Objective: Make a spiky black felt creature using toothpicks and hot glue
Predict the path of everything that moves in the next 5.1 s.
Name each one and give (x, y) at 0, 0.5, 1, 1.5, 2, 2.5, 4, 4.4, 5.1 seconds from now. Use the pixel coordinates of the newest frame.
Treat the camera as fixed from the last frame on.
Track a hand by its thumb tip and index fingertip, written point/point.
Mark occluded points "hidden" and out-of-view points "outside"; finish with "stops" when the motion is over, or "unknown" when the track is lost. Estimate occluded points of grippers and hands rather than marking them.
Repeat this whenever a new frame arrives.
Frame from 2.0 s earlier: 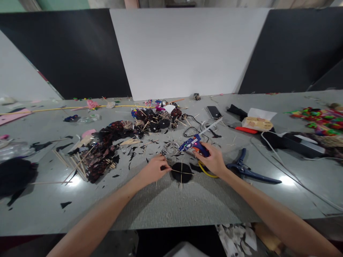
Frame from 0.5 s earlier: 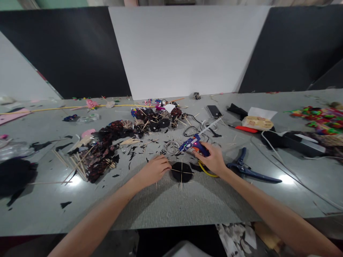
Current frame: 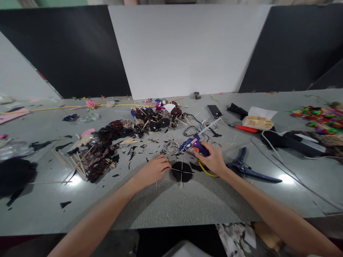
blue hot glue gun: (193, 143) (193, 143) (193, 143) (193, 143) (193, 143) (193, 143) (194, 143) (199, 138) (200, 130)
left hand: (170, 168)/(172, 170) (167, 166)/(171, 169) (165, 174)/(175, 172) stops
right hand: (194, 151)/(197, 144) (194, 152)/(197, 143) (194, 152)/(197, 144) (194, 151)/(197, 144) (194, 152)/(197, 143) (195, 152)/(197, 143) (196, 151)/(198, 144) (194, 150)/(201, 141) (196, 145)/(205, 132)

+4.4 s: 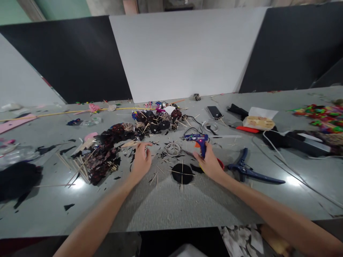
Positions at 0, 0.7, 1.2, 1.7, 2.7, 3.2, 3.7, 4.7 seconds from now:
blue hot glue gun: (199, 140) (201, 132) (205, 133) (204, 141) (203, 140) (202, 146) (197, 154) (193, 157)
wooden toothpick: (153, 177) (153, 177) (153, 177) (153, 177) (154, 173) (167, 169) (174, 180) (174, 181)
left hand: (148, 150)/(152, 146) (152, 152)/(156, 150) (153, 153)/(159, 152) (153, 181)/(148, 175) (160, 168)/(160, 170) (164, 165)/(169, 170) (172, 178)/(174, 184) (172, 179)/(176, 186)
right hand: (195, 152)/(201, 142) (196, 146)/(205, 133) (200, 146)/(206, 136) (201, 153)/(205, 146) (203, 151)/(205, 146) (201, 155)/(205, 148) (201, 160)/(199, 153) (198, 162)/(195, 155)

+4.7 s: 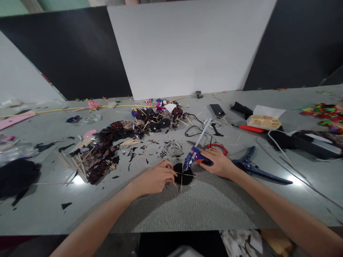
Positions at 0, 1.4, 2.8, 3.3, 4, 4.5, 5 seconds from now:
blue hot glue gun: (194, 156) (195, 156) (197, 155) (197, 153) (198, 152) stops
right hand: (199, 162)/(196, 155) (202, 160)/(196, 153) (203, 159)/(197, 151) (204, 158)/(198, 151) (205, 157)/(199, 151) (206, 156)/(200, 150) (207, 155)/(202, 149)

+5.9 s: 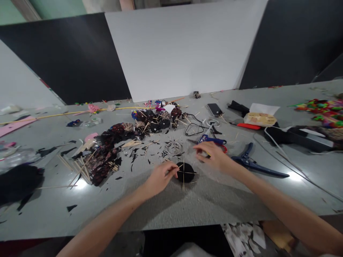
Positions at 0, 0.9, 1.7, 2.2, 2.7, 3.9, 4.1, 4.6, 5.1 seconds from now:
wooden toothpick: (180, 171) (183, 174) (182, 165) (183, 171) stops
left hand: (178, 169)/(179, 172) (181, 180)/(180, 182) (171, 166)/(176, 165) (172, 167)/(177, 165) (171, 167)/(176, 165) (173, 170)/(182, 165) stops
right hand: (196, 155)/(194, 149) (189, 179)/(184, 179) (194, 164)/(190, 163) (193, 164)/(190, 164) (194, 164)/(189, 162) (194, 174)/(187, 167) stops

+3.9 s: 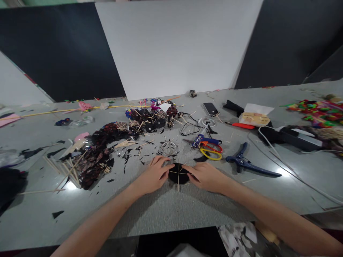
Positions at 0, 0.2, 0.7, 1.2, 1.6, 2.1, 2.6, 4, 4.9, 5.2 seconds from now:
right hand: (189, 175)/(182, 167) (189, 174)/(183, 168) (188, 176)/(182, 169) (189, 174)/(183, 169) (190, 184)/(180, 172) (190, 184)/(180, 172) (189, 184)/(180, 171) (189, 185)/(180, 172) (192, 170)/(188, 166) (210, 142)/(207, 143)

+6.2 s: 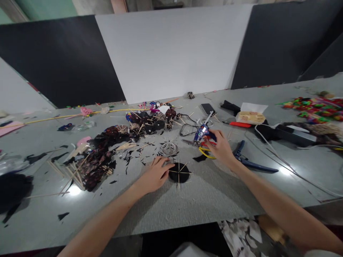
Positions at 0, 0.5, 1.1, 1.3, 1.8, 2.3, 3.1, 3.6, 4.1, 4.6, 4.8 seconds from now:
blue hot glue gun: (204, 133) (201, 137) (194, 144) (188, 149) (186, 151) (193, 145) (189, 156) (188, 157) stops
left hand: (168, 171)/(176, 166) (168, 171)/(176, 166) (171, 165)/(171, 162) (173, 165)/(172, 162) (171, 164)/(171, 165) (155, 152)/(156, 154) (160, 165)/(169, 165) (162, 173)/(174, 177) stops
right hand: (205, 138)/(207, 131) (199, 144)/(205, 138) (191, 153)/(201, 148) (186, 160)/(195, 154) (185, 161)/(194, 154) (192, 155)/(199, 148) (195, 160)/(192, 153) (195, 161)/(191, 155) stops

